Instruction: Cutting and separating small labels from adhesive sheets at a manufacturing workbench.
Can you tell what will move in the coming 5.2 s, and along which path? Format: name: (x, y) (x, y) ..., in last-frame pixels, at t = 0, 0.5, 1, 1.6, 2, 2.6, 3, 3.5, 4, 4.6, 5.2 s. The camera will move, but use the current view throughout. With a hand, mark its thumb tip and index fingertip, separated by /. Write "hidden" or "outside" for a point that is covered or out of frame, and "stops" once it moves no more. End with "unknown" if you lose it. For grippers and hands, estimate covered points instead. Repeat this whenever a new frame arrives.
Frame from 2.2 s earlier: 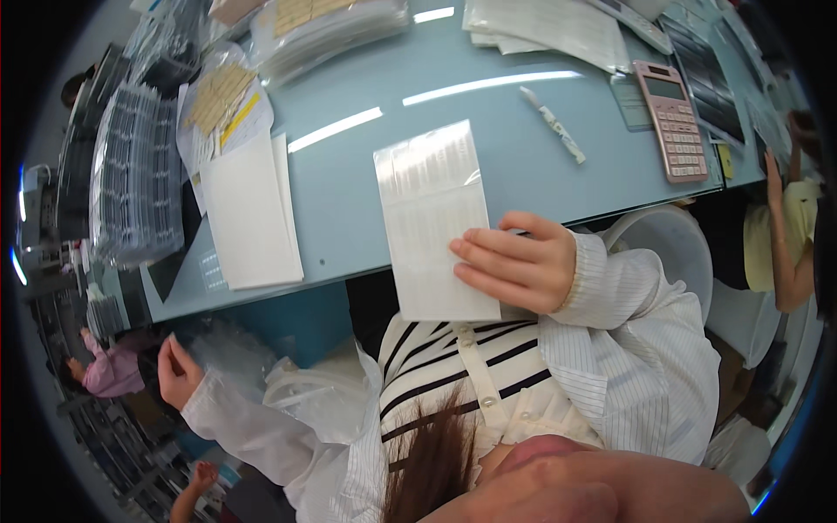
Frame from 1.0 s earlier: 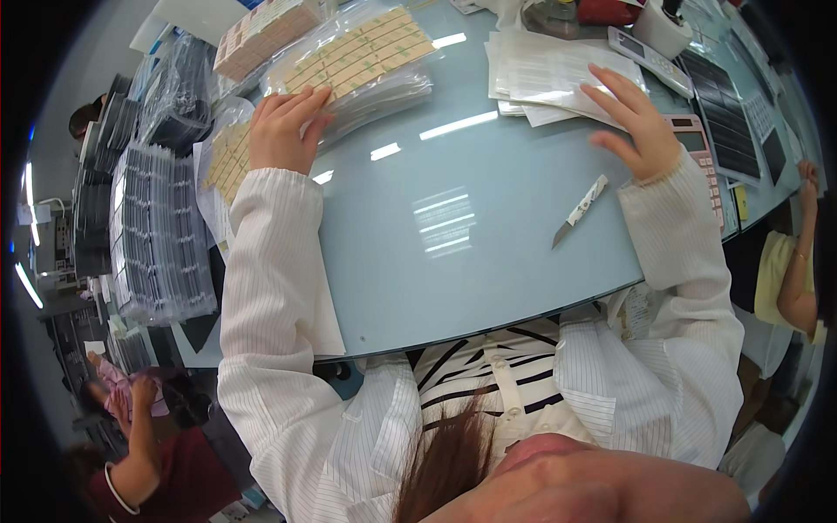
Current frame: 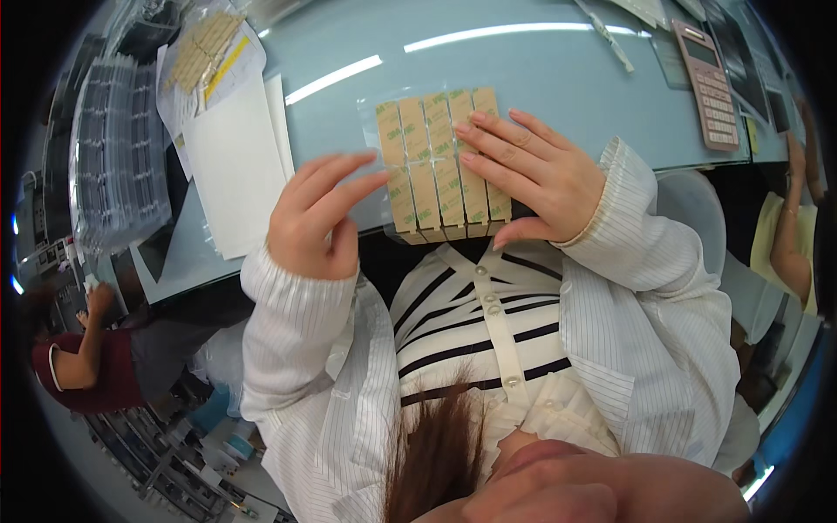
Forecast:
clear label sheet with tan backing strips: (441, 163) (423, 191) (438, 187) (440, 208) (449, 211) (462, 210) (444, 211) (456, 211) (450, 209) (451, 205) (447, 204)
bunch of tan backing strips: hidden hidden hidden (394, 182) (431, 194) (456, 123) (452, 185) (451, 150) (473, 186) (539, 100) (493, 177)
left hand: (343, 215)/(380, 193) (426, 236)/(420, 222) (440, 230)/(431, 210) (453, 236)/(450, 212) (451, 243)/(447, 213) (454, 243)/(451, 216) (454, 241)/(450, 217) (450, 243)/(445, 221) (447, 243)/(440, 220) stops
right hand: (499, 245)/(469, 151) (496, 231)/(461, 197) (436, 235)/(413, 212) (433, 180)/(420, 173) (470, 236)/(451, 219) (495, 116)/(482, 109) (482, 218)/(474, 202) (482, 172)/(474, 155) (508, 223)/(497, 206) (568, 126)/(559, 113) (524, 208)/(519, 195)

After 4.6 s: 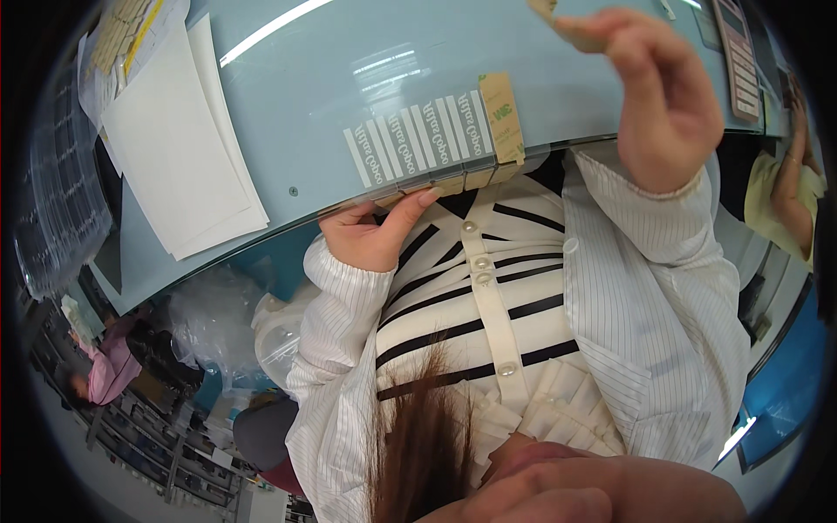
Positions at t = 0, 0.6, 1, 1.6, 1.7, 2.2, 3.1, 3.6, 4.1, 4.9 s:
clear label sheet with tan backing strips: (437, 154) (432, 154) (427, 157) (430, 151) (424, 152) (431, 154) (446, 94) (450, 97) (453, 82) (445, 93)
bunch of tan backing strips: (565, 24) (492, 118) (487, 120) (588, 2) (588, 5) (595, 42) (394, 139) (391, 146) (429, 130) (413, 145)
left hand: (427, 198)/(417, 173) (424, 199)/(414, 172) (423, 199)/(411, 171) (416, 199)/(412, 182) (402, 195)/(410, 184) (430, 274)/(427, 177) (426, 195)/(416, 160) stops
right hand: (603, 62)/(592, 43) (532, 158)/(530, 142) (533, 166)/(525, 149) (670, 18)/(649, 7) (697, 43)/(686, 30) (663, 63)/(634, 29) (440, 188)/(430, 168) (446, 194)/(418, 174) (474, 165)/(465, 146) (474, 191)/(448, 169)

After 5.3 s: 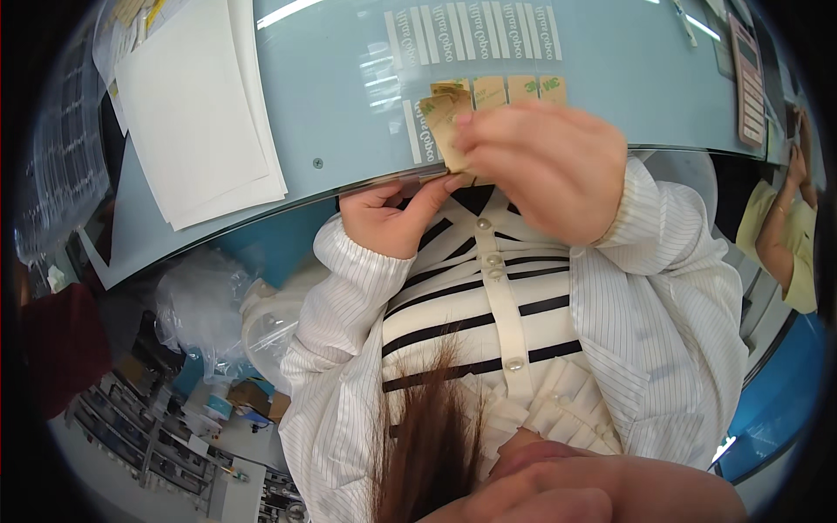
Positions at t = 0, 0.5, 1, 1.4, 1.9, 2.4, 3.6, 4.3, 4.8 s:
clear label sheet with tan backing strips: (481, 85) (482, 88) (474, 88) (471, 98) (470, 100) (473, 99) (461, 100) (469, 62) (474, 63)
bunch of tan backing strips: (449, 123) (487, 126) (486, 116) (524, 115) (510, 119) (543, 122) (659, 72) (458, 118) (424, 139)
left hand: (450, 187)/(445, 160) (452, 186)/(446, 159) (450, 186)/(443, 161) (450, 190)/(440, 168) (444, 190)/(437, 168) (445, 187)/(435, 172) (473, 235)/(479, 226) (447, 197)/(450, 177) (449, 194)/(448, 175)
right hand: (505, 168)/(482, 137) (533, 174)/(519, 148) (540, 155)/(527, 130) (572, 153)/(570, 133) (555, 161)/(544, 144) (580, 156)/(577, 140) (710, 110)/(700, 80) (506, 163)/(510, 143) (478, 195)/(460, 167)

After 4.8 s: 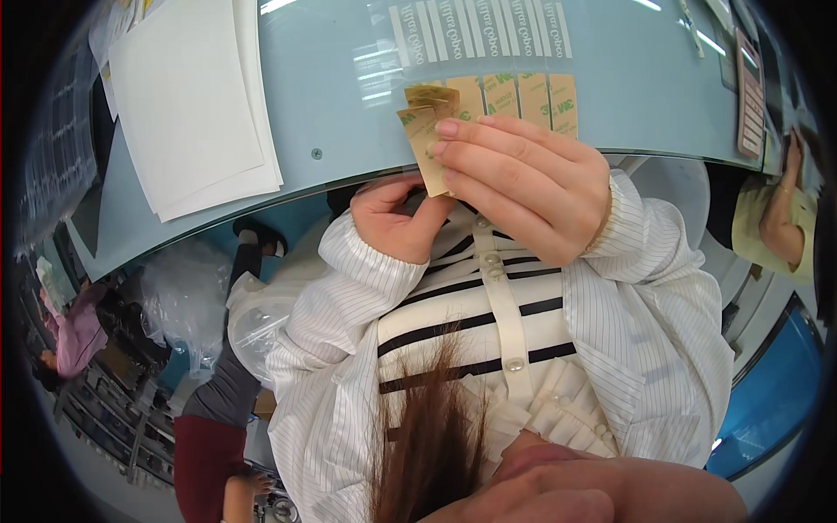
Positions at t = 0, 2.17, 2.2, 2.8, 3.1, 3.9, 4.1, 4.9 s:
clear label sheet with tan backing strips: (484, 59) (480, 64) (480, 65) (478, 63) (466, 66) (485, 52) (483, 53) (460, 46)
bunch of tan backing strips: (429, 133) (489, 132) (489, 132) (477, 130) (544, 68) (515, 132) (511, 134) (735, 191)
left hand: (448, 191)/(449, 172) (465, 198)/(466, 176) (466, 197)/(468, 176) (458, 186)/(463, 171) (467, 188)/(470, 170) (492, 190)/(499, 168) (490, 189)/(494, 166) (484, 194)/(487, 174)
right hand: (482, 194)/(466, 164) (530, 177)/(524, 157) (529, 180)/(522, 158) (521, 187)/(507, 163) (610, 76)/(606, 55) (547, 191)/(548, 164) (553, 198)/(541, 168) (735, 208)/(737, 199)

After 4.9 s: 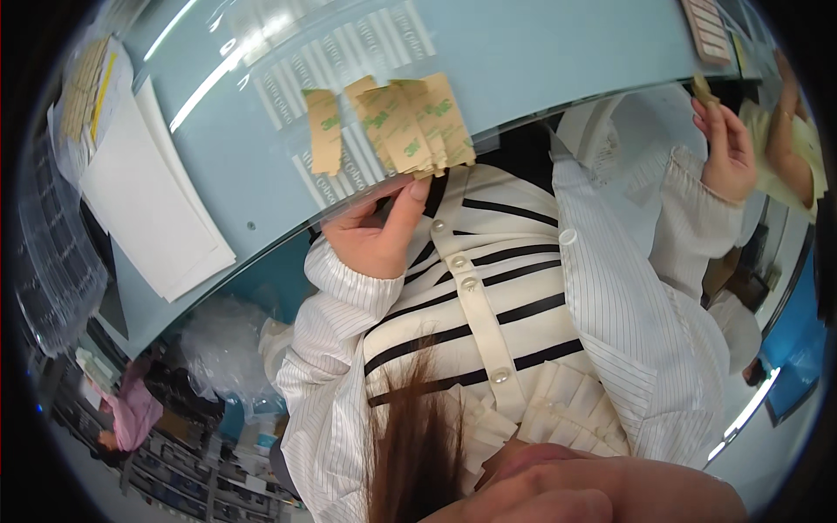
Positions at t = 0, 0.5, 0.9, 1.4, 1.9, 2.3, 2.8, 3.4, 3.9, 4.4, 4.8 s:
clear label sheet with tan backing strips: (347, 68) (328, 63) (345, 65) (360, 61) (363, 58) (353, 65) (375, 55) (393, 59) (397, 58) (389, 59) (366, 65)
bunch of tan backing strips: (704, 92) (663, 152) hidden hidden hidden hidden hidden hidden hidden hidden hidden
small stack of tan backing strips: (399, 126) (399, 126) (399, 126) (426, 109) (447, 107) (702, 132) hidden hidden hidden hidden hidden
few tan backing strips: (324, 131) (324, 131) (324, 131) (324, 131) (324, 131) (324, 131) (324, 131) (324, 131) (390, 113) (394, 87) (456, 129)
left hand: (419, 188)/(416, 170) (405, 185)/(405, 168) (422, 180)/(419, 161) (433, 185)/(431, 160) (438, 187)/(436, 163) (435, 189)/(433, 165) (447, 187)/(447, 165) (460, 195)/(461, 170) (460, 201)/(456, 175) (457, 194)/(453, 172) (445, 188)/(441, 164)
right hand: (709, 110)/(709, 99) (678, 141)/(686, 147) (562, 125)/(569, 92) (450, 166)/(418, 120) (498, 141)/(449, 117) (707, 131)/(705, 120) (715, 111)/(718, 109) (500, 169)/(445, 149) (423, 146)/(379, 134) (414, 148)/(386, 130) (477, 176)/(458, 154)

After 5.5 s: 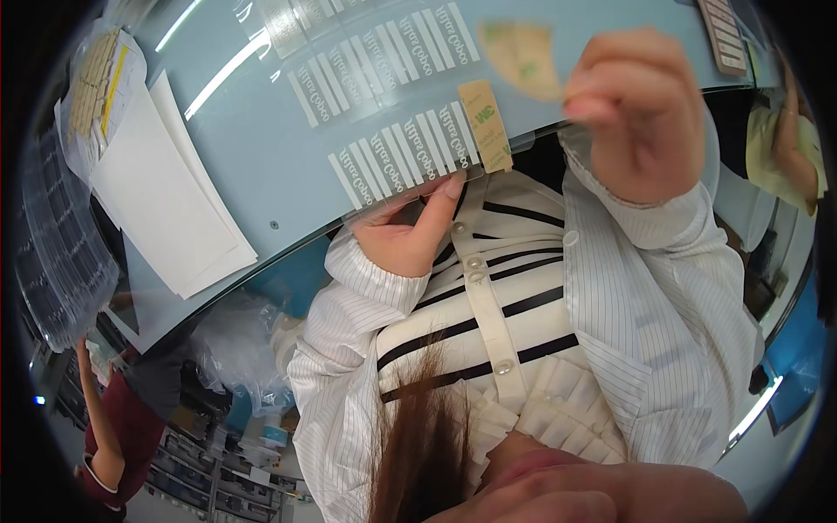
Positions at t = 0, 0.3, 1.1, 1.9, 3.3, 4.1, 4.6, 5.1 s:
clear label sheet with tan backing strips: (382, 65) (384, 61) (375, 61) (363, 39) hidden hidden hidden hidden
few tan backing strips: (523, 59) (480, 129) (654, 6) hidden hidden hidden hidden hidden
white release paper sheet: (162, 194) (162, 194) (162, 194) (162, 194) (393, 6) (441, 38) (445, 52) (439, 56)
left hand: (457, 185)/(453, 166) (457, 184)/(455, 165) (446, 177)/(449, 162) (411, 143)/(446, 111) (462, 261)/(445, 215) (340, 154)/(322, 123) (353, 159)/(339, 128) unknown
right hand: (554, 106)/(572, 80) (514, 173)/(511, 153) (691, 46)/(687, 27) (692, 134)/(701, 140) (532, 88)/(471, 27) (504, 22)/outside (501, 24)/outside (494, 22)/outside

